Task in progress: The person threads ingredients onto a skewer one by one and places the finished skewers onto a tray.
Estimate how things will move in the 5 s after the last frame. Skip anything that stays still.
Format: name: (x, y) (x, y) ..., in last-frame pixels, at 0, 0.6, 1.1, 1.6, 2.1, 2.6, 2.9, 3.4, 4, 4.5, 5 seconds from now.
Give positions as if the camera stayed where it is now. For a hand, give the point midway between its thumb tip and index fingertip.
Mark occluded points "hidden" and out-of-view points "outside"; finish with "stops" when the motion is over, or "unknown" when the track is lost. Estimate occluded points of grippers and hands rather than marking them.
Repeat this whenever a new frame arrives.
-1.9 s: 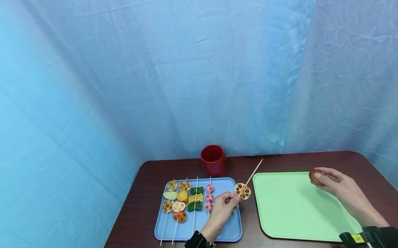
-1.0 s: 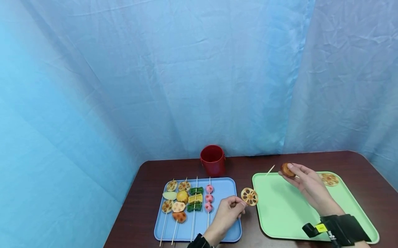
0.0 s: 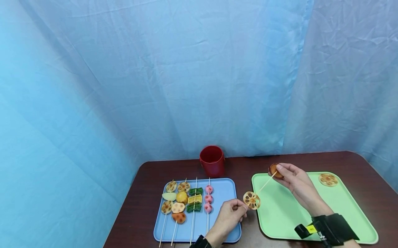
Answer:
wooden skewer: (257, 193) (258, 192) (258, 188) (255, 188) (250, 186) stops
lotus root slice: (252, 200) (252, 198) (254, 194) (251, 195) (246, 194) stops
brown mushroom: (275, 171) (271, 173) (260, 181) (259, 182) (253, 182) stops
lotus root slice: (328, 180) (328, 180) (328, 180) (328, 180) (327, 179) (327, 179) (326, 179) (326, 180) (327, 181) (317, 176) (305, 171)
left hand: (249, 208) (250, 206) (252, 203) (249, 204) (244, 202) stops
right hand: (278, 165) (273, 167) (261, 176) (273, 170) (314, 169) (325, 177) (326, 178) (328, 180) (323, 180) (316, 171) (304, 166)

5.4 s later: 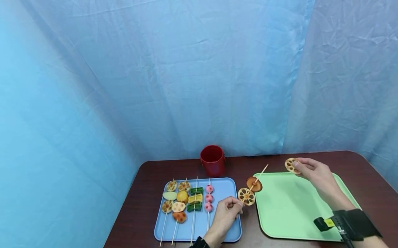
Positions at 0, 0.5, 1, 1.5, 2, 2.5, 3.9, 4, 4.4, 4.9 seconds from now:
wooden skewer: (251, 189) (254, 192) (255, 192) (255, 192) (256, 192) (254, 193) (228, 204) (226, 204) (223, 206) (225, 209)
lotus root slice: (246, 196) (250, 199) (250, 200) (250, 199) (251, 198) (250, 199) (228, 204) (226, 204) stops
brown mushroom: (254, 184) (258, 187) (260, 187) (260, 187) (259, 187) (258, 187) (230, 191) (228, 192) (224, 193) (224, 193)
lotus root slice: (294, 165) (284, 163) (280, 164) (274, 168) (268, 174) (266, 176) (233, 179) (230, 180) (223, 182) (223, 182)
left hand: (244, 204) (248, 207) (248, 207) (248, 207) (249, 206) (248, 207) (230, 213) (228, 213) (225, 214) unknown
right hand: (294, 160) (285, 158) (280, 158) (275, 162) (269, 168) (266, 171) (271, 168) stops

